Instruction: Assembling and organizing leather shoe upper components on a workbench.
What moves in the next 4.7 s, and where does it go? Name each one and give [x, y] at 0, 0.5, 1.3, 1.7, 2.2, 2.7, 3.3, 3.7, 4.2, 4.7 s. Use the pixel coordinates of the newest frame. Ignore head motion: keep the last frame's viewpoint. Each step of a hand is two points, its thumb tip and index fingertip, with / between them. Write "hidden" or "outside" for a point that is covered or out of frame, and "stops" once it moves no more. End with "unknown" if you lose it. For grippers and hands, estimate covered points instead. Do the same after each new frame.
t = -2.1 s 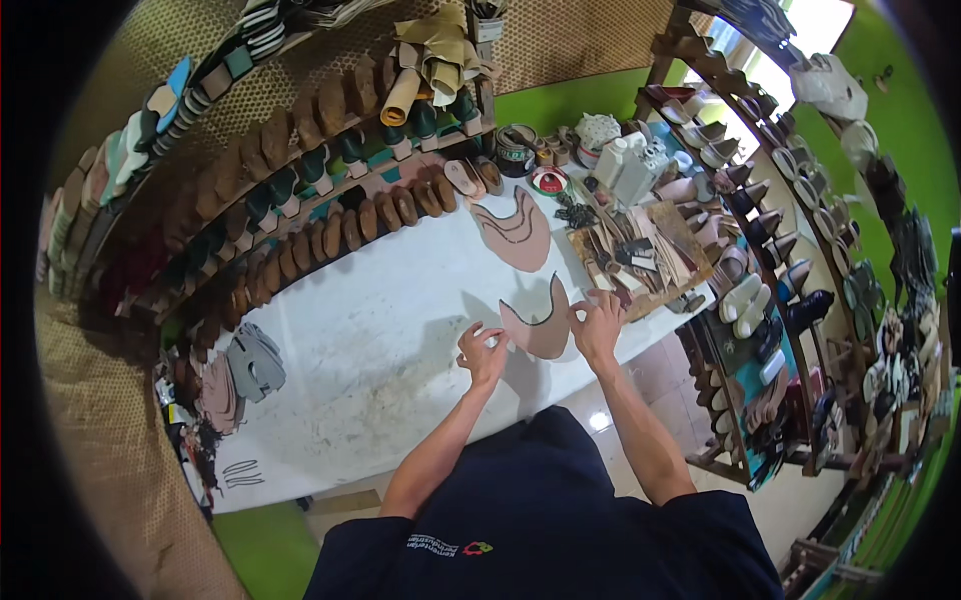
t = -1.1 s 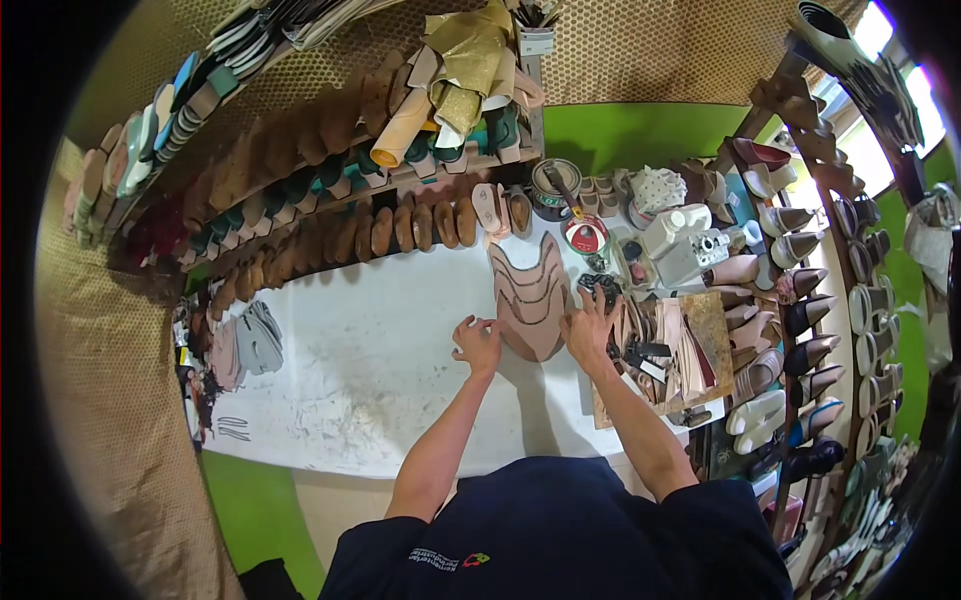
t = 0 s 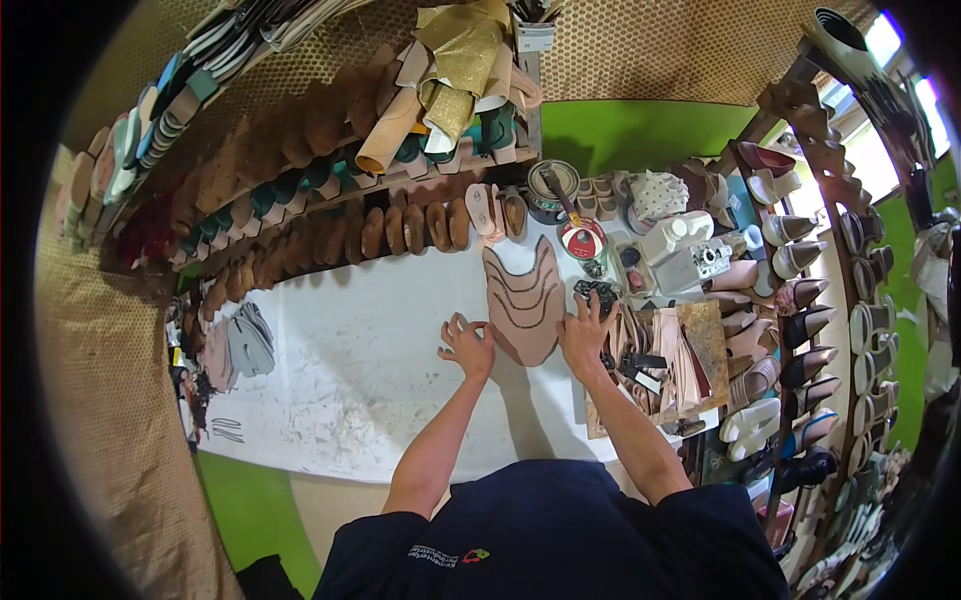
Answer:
plain pink U-shaped leather shoe upper: [218, 355] [218, 355] [218, 355] [218, 355] [218, 355] [218, 355] [219, 352] [214, 349] [203, 329] [197, 350]
left hand: [491, 327]/[483, 323] [515, 349]/[507, 315] [394, 426]/[382, 411] [324, 472]/[325, 475] [284, 484]/[285, 484] [254, 465]/[240, 454] [237, 416]/[227, 402] [236, 372]/[229, 354] [241, 375]/[238, 358] [230, 383]/[229, 370]
right hand: [561, 325]/[568, 324] [541, 345]/[549, 320] [423, 399]/[422, 393] [339, 454]/[345, 450] [279, 426]/[280, 423] [233, 374]/[233, 366] [225, 352]/[227, 346] [223, 348]/[227, 342] [210, 324]/[216, 315] [210, 361]/[208, 355]

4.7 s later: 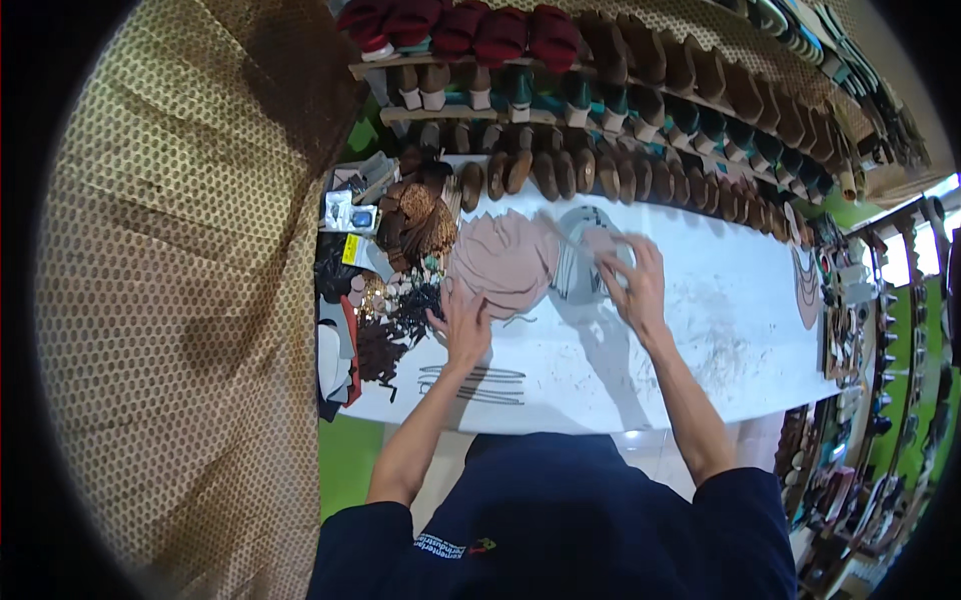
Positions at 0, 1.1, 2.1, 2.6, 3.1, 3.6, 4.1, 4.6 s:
plain pink U-shaped leather shoe upper: [592, 244] [585, 382] stops
thin black trim cord: [473, 371] [486, 369] [593, 379] [585, 373] [584, 375] [592, 359] stops
left hand: [486, 314]/[484, 293] [486, 371]/[483, 356] [558, 372]/[557, 367] [538, 363]/[545, 346] [528, 372]/[542, 347] [531, 373]/[541, 347] [530, 371]/[546, 346] [525, 364]/[545, 338]
right hand: [602, 270]/[602, 259] [510, 363]/[511, 355] [624, 394]/[624, 393] [610, 384]/[613, 377] [558, 360]/[560, 356] [586, 336]/[586, 329] [589, 336]/[591, 334] [587, 337]/[590, 338]

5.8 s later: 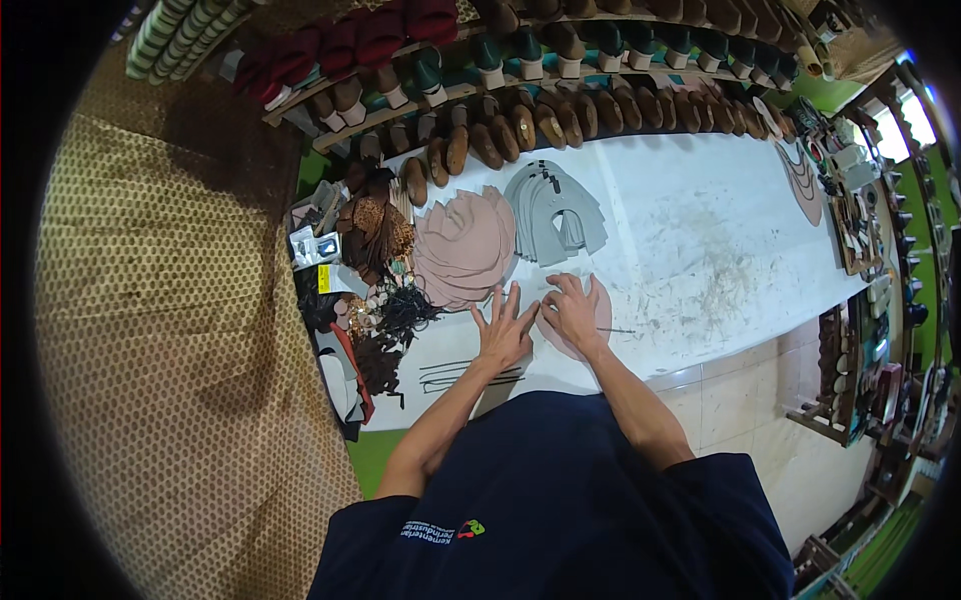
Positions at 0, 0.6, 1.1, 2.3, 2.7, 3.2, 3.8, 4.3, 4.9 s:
left hand: [522, 337]/[537, 304] [532, 331]/[535, 302] [534, 332]/[539, 301] [535, 333]/[549, 308] [538, 336]/[553, 312] stops
right hand: [544, 306]/[548, 304] [570, 320]/[573, 319] [567, 322]/[572, 324] [563, 326]/[568, 328] [563, 327]/[567, 326] [583, 339]/[587, 330] [584, 335]/[587, 330] [571, 348]/[577, 349] [575, 344]/[580, 345]

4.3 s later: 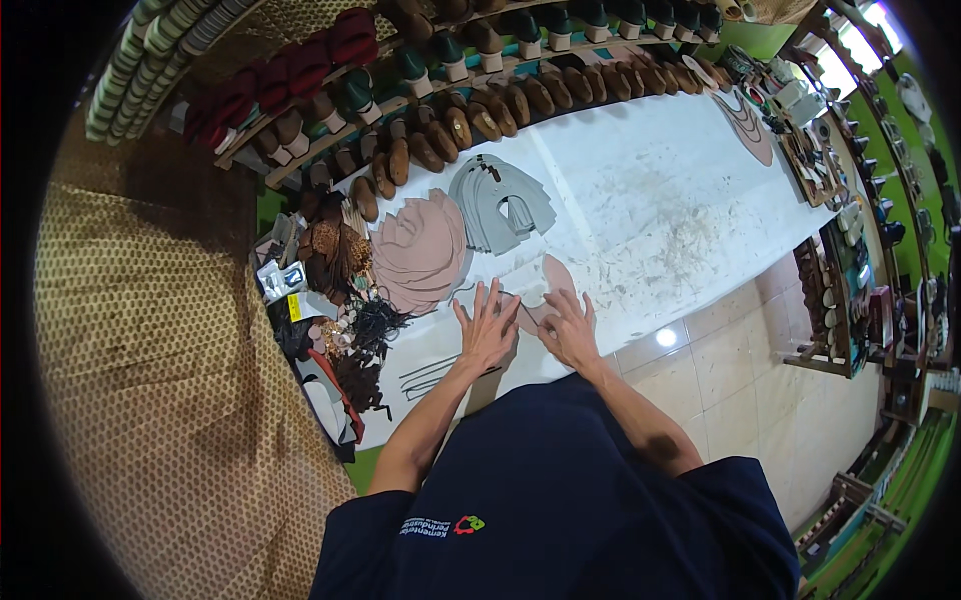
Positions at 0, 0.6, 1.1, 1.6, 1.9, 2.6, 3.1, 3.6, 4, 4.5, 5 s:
thin black trim cord: [542, 319] [544, 320] [543, 312] [544, 306] [544, 305] [544, 304] [552, 299] stops
right hand: [543, 329]/[549, 330] [546, 325]/[551, 325] [551, 316]/[558, 316] [553, 308]/[558, 307] [553, 304]/[558, 303] [552, 304]/[558, 300] [566, 319]/[572, 301] [577, 299]/[580, 295] [585, 285]/[586, 281] [582, 281]/[583, 275] [578, 275]/[579, 271]

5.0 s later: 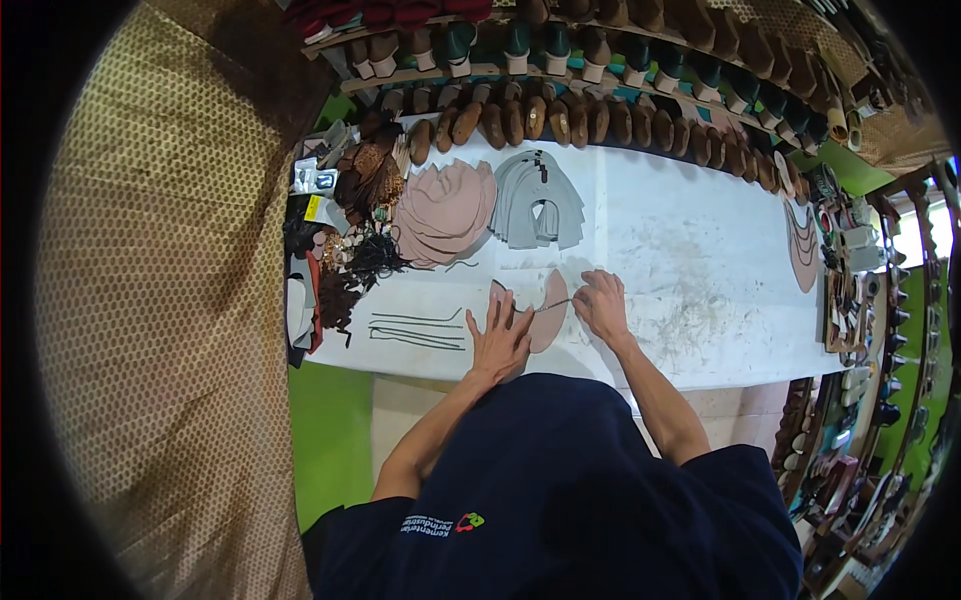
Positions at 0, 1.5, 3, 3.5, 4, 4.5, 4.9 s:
left hand: [528, 338]/[530, 311] [542, 335]/[544, 308] [549, 329]/[547, 304] [550, 331]/[548, 304] unknown
right hand: [577, 302]/[580, 298] [562, 283]/[564, 278] [554, 282]/[555, 275] [559, 287]/[553, 276] [555, 288]/[554, 282] [557, 289]/[556, 287] [561, 304]/[565, 300]

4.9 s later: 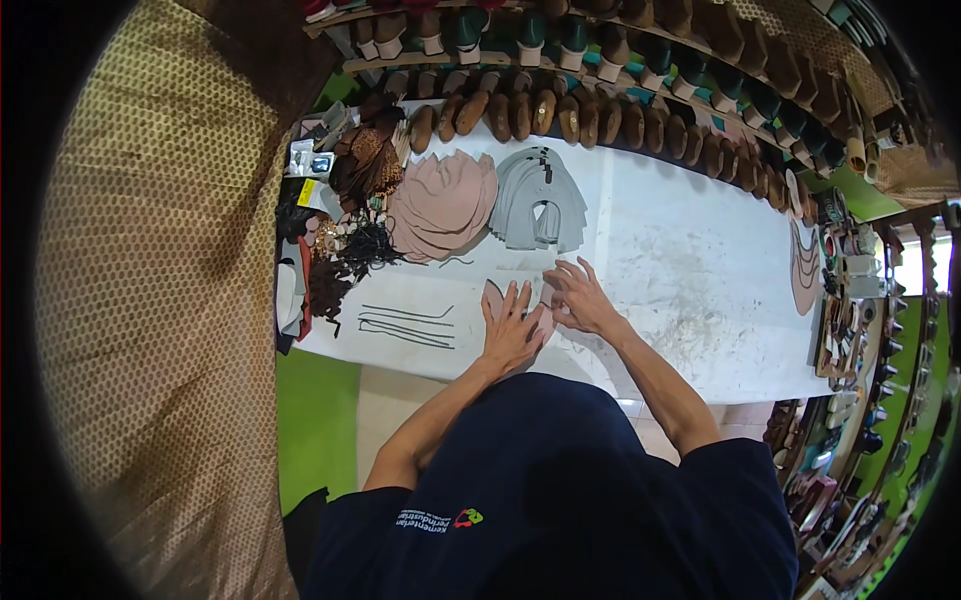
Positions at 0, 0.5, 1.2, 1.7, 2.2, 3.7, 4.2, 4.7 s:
left hand: [543, 333]/[542, 306] [543, 331]/[542, 306] [539, 322]/[544, 298] [541, 316]/[544, 294] [540, 316]/[544, 294] [543, 314]/[544, 286] stops
right hand: [556, 309]/[560, 304] [548, 286]/[551, 282] [547, 282]/[551, 280] [553, 288]/[555, 282] [553, 280]/[556, 277] [555, 280]/[556, 274] [554, 277]/[558, 274] [554, 289]/[557, 282]

